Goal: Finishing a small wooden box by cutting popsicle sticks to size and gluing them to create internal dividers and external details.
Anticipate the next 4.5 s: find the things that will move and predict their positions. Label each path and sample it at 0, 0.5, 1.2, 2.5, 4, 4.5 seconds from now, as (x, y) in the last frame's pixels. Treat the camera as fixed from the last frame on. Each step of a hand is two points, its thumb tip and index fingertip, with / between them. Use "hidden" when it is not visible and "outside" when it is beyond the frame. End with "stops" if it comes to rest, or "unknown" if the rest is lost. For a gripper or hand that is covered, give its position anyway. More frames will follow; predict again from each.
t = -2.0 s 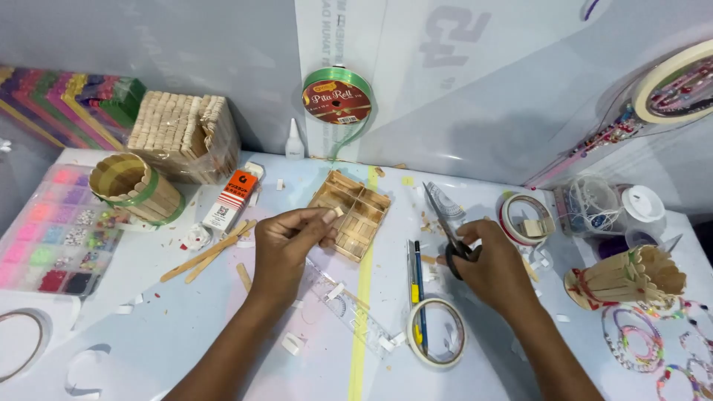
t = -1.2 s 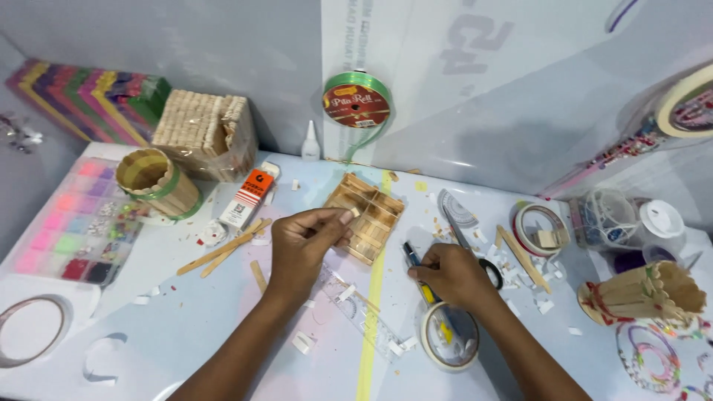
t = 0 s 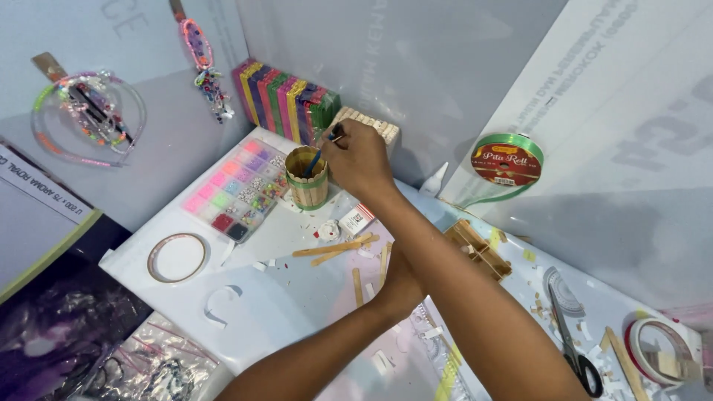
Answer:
blue pencil: (321, 154) (310, 171) stops
small cut piece of popsicle stick: hidden hidden (502, 314) (472, 339) (492, 329) (492, 341)
wooden popsicle stick: (358, 287) (358, 287) (358, 287) (358, 287) (385, 308) (465, 317)
left hand: (445, 257)/(439, 261) (457, 257)/(461, 254) (498, 314)/(495, 317) (361, 231)/(360, 233) (349, 295)/(352, 297) (415, 308)/(408, 319)
right hand: (326, 144)/(326, 139) (402, 169)/(401, 156) (512, 322)/(509, 308) (479, 351)/(477, 334) (504, 341)/(503, 332) (504, 348)/(501, 341)

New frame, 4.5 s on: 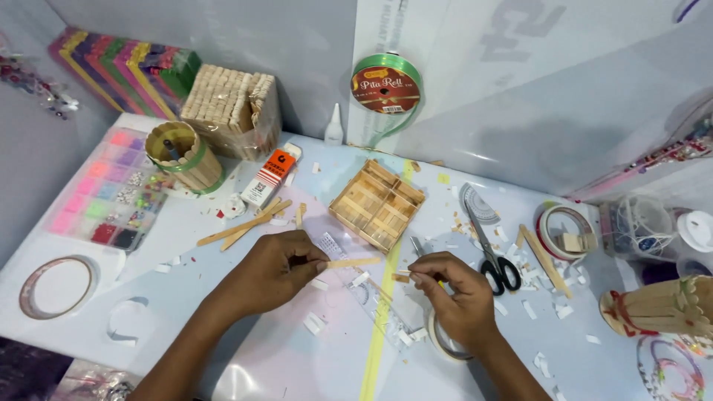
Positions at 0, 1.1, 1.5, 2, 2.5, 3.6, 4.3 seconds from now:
wooden popsicle stick: (348, 263) (265, 242) (289, 238) stops
wooden popsicle stick: (247, 227) (247, 227) (247, 227) (274, 216) hidden (255, 239) (255, 239)
left hand: (325, 264)/(320, 276) (260, 245)/(258, 242) (246, 222)/(251, 208) (269, 220)/(259, 235) (284, 205)/(273, 215) (352, 226)/(361, 217) (404, 268)/(420, 245)

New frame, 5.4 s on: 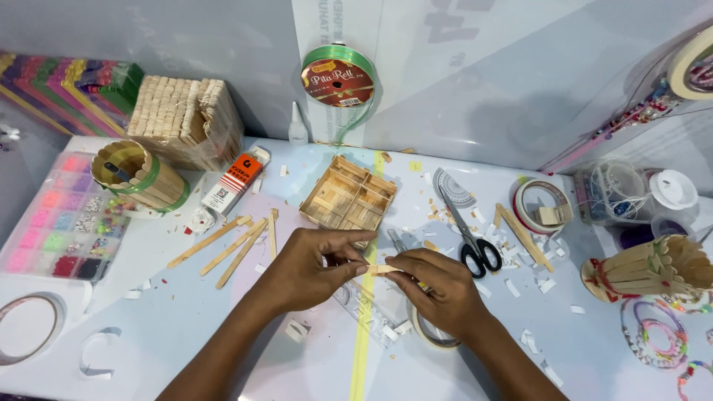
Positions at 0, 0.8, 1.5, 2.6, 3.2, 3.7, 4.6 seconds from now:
small cut piece of popsicle stick: (384, 268) (387, 272) (383, 274) (386, 274) (381, 274) (367, 260) (360, 242)
left hand: (367, 266)/(378, 242) (379, 273)/(386, 242) (375, 272)/(384, 248) (379, 274)/(378, 282) (384, 279)/(381, 288) (363, 261)/(370, 261) (347, 248)/(356, 246)
right hand: (388, 278)/(386, 259) (387, 282)/(385, 264) (388, 283)/(384, 267) (387, 286)/(383, 262) (384, 287)/(379, 272) (421, 252)/(414, 232) (475, 262)/(475, 239)

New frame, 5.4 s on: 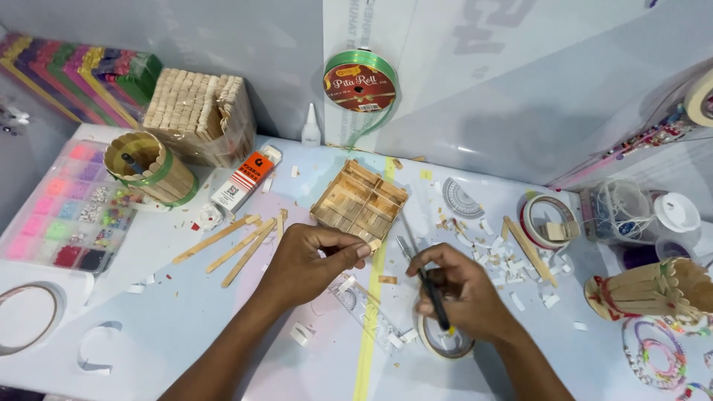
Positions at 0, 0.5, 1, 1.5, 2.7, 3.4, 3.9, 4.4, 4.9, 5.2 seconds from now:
black-handled scissors: (423, 276) (399, 280) (398, 279) (396, 277) (398, 278) (414, 269) (450, 229) (453, 236) (460, 240) (460, 240)
small cut piece of popsicle stick: (374, 244) (374, 254) (375, 254) (374, 254) (375, 250) (378, 251) (378, 285) (391, 288) hidden hidden
left hand: (368, 250)/(371, 248) (375, 256)/(377, 257) (375, 256)/(378, 256) (376, 255)/(379, 255) (373, 254)/(375, 248) (374, 254)/(378, 254) (377, 290)/(381, 287) (385, 278)/(390, 288) (378, 274)/(384, 289) (392, 272)/(399, 273)
right hand: (416, 305)/(414, 276) (394, 313)/(392, 289) (394, 310)/(389, 287) (395, 311)/(390, 285) (395, 308)/(388, 280) (405, 300)/(408, 264) (463, 265)/(467, 244) (465, 262)/(461, 254) (402, 294)/(400, 286) (405, 285)/(405, 285)

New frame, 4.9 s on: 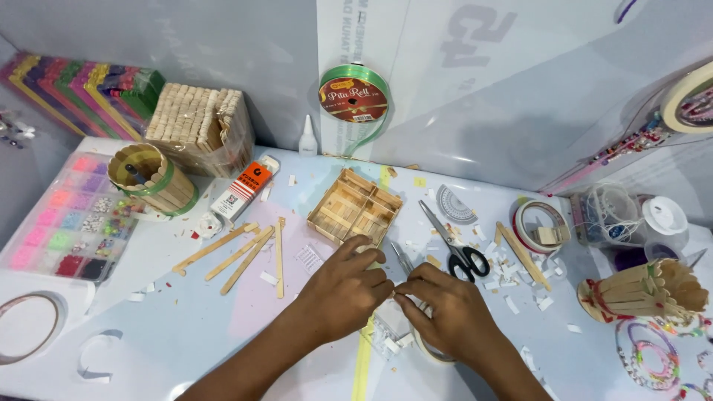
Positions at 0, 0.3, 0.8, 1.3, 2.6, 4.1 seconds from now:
black-handled scissors: (451, 244) (451, 244) (451, 244) (451, 244) (450, 205) (459, 174)
trimmed popsicle stick strip: (394, 292) (403, 282) (412, 229) (408, 232) (400, 236) (411, 265)
left hand: (374, 277)/(380, 292) (388, 274)/(394, 276) (407, 275)/(406, 263) (396, 271)/(397, 265) (379, 272)/(380, 278) (375, 296)/(368, 302)
right hand: (398, 296)/(396, 289) (401, 288)/(401, 288) (405, 277)/(404, 278) (394, 278)/(392, 277) (451, 207)/(452, 209) (460, 179)/(461, 181)

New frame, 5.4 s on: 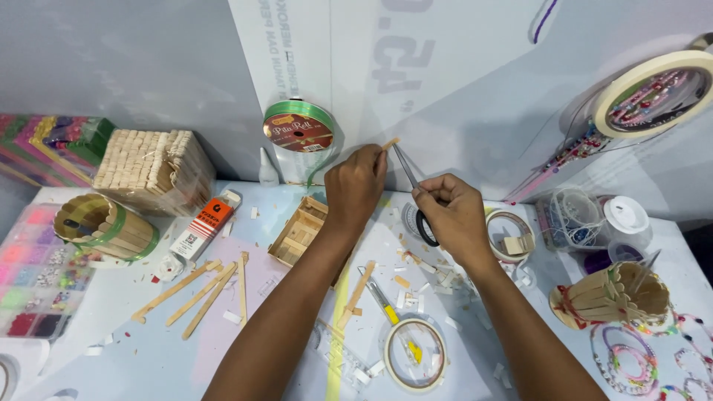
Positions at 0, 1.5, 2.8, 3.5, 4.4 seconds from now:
black-handled scissors: (414, 187) (452, 259) (418, 292) stops
trimmed popsicle stick strip: (359, 291) (359, 291) (359, 291) (330, 310) (389, 265)
short popsicle stick strip: (389, 145) (429, 273) (379, 248) (321, 229) (314, 233)
left hand: (381, 154)/(376, 153) (430, 277)/(426, 274) (386, 235)/(392, 233) (321, 236)/(326, 230) (314, 238)/(318, 234)
right hand: (418, 192)/(417, 187) (456, 260)/(459, 254) (374, 300)/(373, 297) (348, 299)/(347, 298) (402, 247)/(401, 245)

